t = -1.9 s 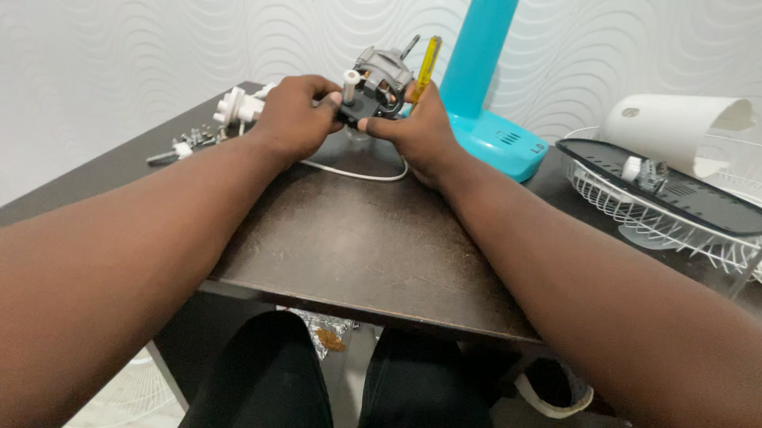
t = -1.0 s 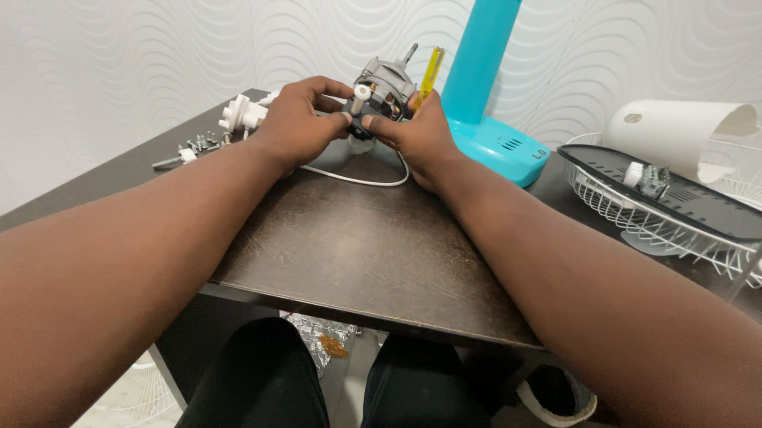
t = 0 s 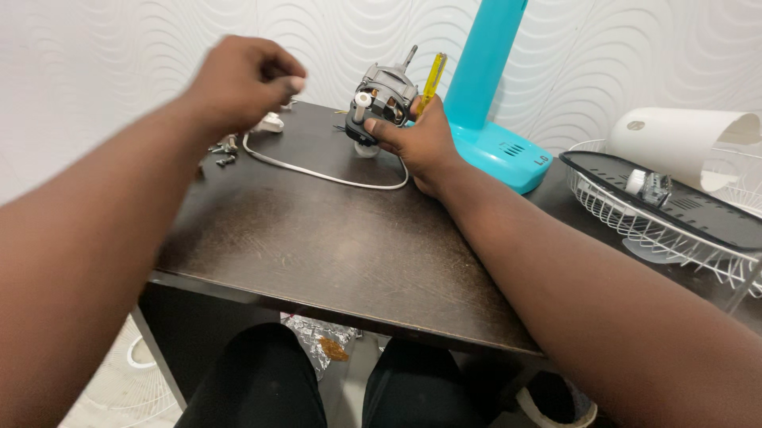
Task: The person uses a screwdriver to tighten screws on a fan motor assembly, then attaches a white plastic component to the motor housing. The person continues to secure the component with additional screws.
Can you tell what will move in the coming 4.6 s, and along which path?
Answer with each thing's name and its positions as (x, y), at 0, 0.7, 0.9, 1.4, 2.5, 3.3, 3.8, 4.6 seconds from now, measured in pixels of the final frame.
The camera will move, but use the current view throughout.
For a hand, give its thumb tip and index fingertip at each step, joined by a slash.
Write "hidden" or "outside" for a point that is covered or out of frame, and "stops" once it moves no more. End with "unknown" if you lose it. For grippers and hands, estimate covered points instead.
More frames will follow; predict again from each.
small metal screw: hidden hidden hidden (205, 137) (340, 125) (349, 114) stops
left hand: (301, 87)/(299, 79) (203, 135)/(201, 131) (196, 137)/(201, 135) (202, 132)/(198, 135) (341, 102)/(341, 101) (349, 107)/(348, 105) (352, 105)/(348, 99) (355, 105)/(353, 109)

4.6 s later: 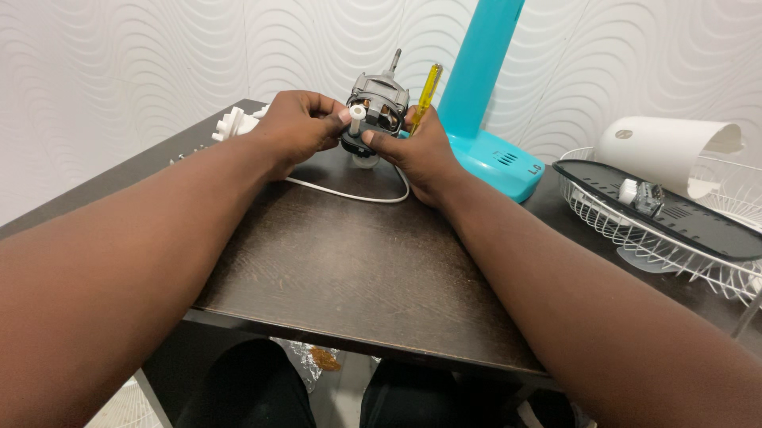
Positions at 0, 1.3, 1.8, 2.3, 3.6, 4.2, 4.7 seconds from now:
yellow screwdriver: (425, 97) (424, 100) (424, 97) (439, 72) (397, 83) (391, 72) (384, 80)
left hand: (349, 115)/(346, 119) (360, 126)/(358, 135) (351, 120)/(353, 132) (347, 119)/(350, 127) (354, 122)/(347, 127) stops
right hand: (368, 135)/(395, 111) (378, 129)/(405, 121) (375, 129)/(403, 118) (427, 80)/(412, 94) (382, 84)/(405, 59) (378, 82)/(401, 31) (392, 53)/(404, 14)

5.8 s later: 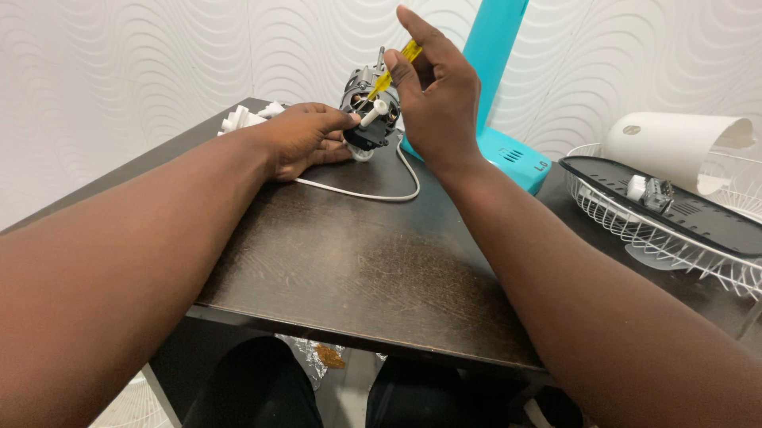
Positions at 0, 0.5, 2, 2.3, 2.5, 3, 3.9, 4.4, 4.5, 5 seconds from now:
right hand: (389, 59)/(403, 13) (391, 58)/(408, 10) (391, 63)/(411, 19) (403, 59)/(418, 14) (399, 54)/(414, 9) (392, 56)/(409, 9) (392, 63)/(404, 20) (381, 61)/(401, 19) (388, 56)/(405, 8) (391, 63)/(405, 20)

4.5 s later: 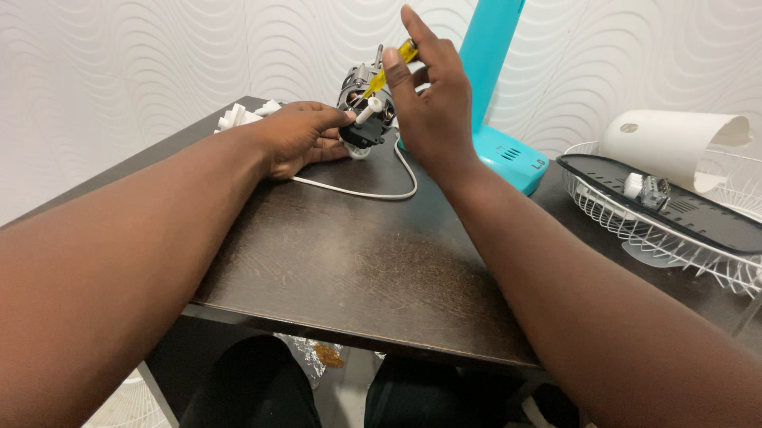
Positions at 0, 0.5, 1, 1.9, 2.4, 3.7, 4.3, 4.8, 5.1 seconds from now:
yellow screwdriver: (381, 77) (383, 81) (383, 78) (383, 82) (388, 78) (410, 189) stops
left hand: (354, 116)/(353, 125) (356, 116)/(355, 125) (355, 116)/(355, 125) (356, 117)/(355, 124) (357, 116)/(356, 125) (345, 115)/(351, 128) (292, 81)/(294, 79) (207, 146)/(202, 137) (208, 154)/(207, 148)
right hand: (387, 57)/(403, 8) (389, 64)/(403, 21) (393, 55)/(405, 14) (388, 66)/(405, 25) (377, 62)/(400, 69) (374, 118)/(378, 138) stops

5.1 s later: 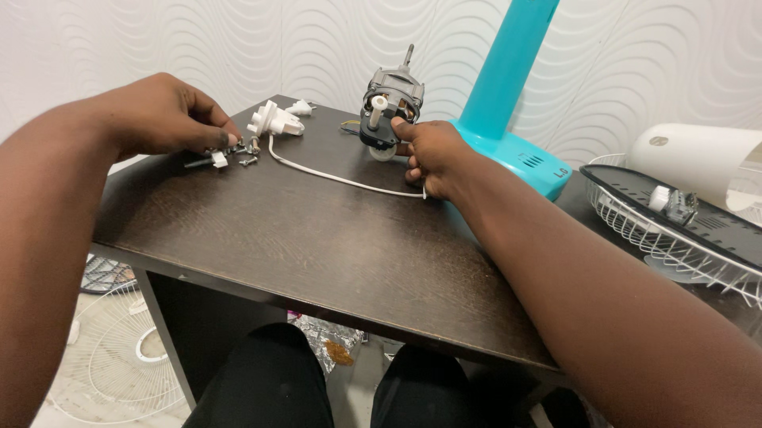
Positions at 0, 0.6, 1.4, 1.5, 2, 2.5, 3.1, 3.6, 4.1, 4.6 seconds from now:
yellow screwdriver: (424, 190) (424, 189) (420, 191) (419, 191) (420, 123) (419, 111) (409, 120) (449, 162) (436, 159) (457, 193)
small metal screw: (237, 143) (236, 141) hidden hidden hidden hidden hidden (408, 121) (400, 139) (399, 138)
left hand: (230, 144)/(230, 138) (234, 140)/(223, 141) (374, 96)/(379, 99) (369, 101)/(382, 103) (368, 121)/(375, 122) (368, 121)/(372, 117) (374, 115)/(376, 118) (372, 119)/(374, 115) (374, 115)/(374, 112) (378, 115)/(376, 109)
right hand: (393, 119)/(394, 136) (393, 119)/(392, 135) (389, 118)/(390, 135) (390, 116)/(393, 135) (386, 123)/(404, 116) (383, 123)/(410, 99) (385, 121)/(393, 115) (414, 123)/(414, 125) (401, 136)/(406, 141) (402, 136)/(415, 142)

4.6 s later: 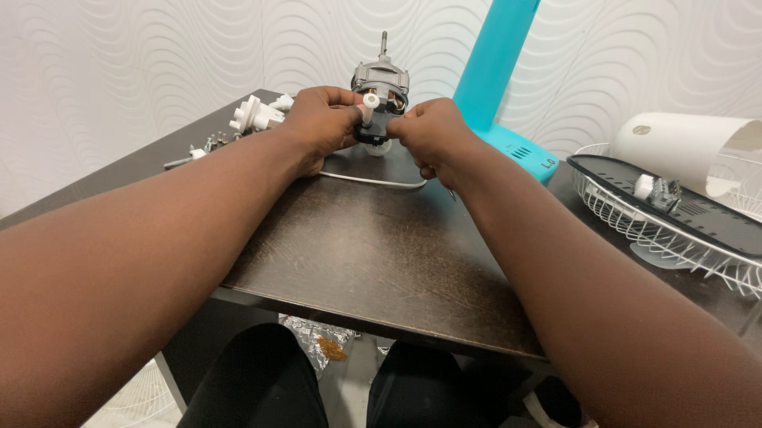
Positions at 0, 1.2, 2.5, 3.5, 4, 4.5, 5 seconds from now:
grey fan motor with black gearbox: (380, 100) (376, 100) (369, 97) (370, 98) (369, 99) (365, 95) (364, 94)
yellow screwdriver: (448, 187) (423, 123) (410, 75) (401, 84) (407, 83) (413, 90) (414, 89)
left hand: (366, 110)/(364, 105) (360, 110)/(361, 105) (353, 105)/(355, 103) (355, 104)/(355, 103) (354, 108)/(356, 103) (351, 112)/(324, 91) (352, 108)/(326, 103)
right hand: (390, 131)/(404, 136) (417, 91)/(417, 81) (399, 76)/(414, 47) (374, 98)/(394, 42) (377, 84)/(418, 80) (389, 91)/(416, 63) (400, 98)/(419, 71)

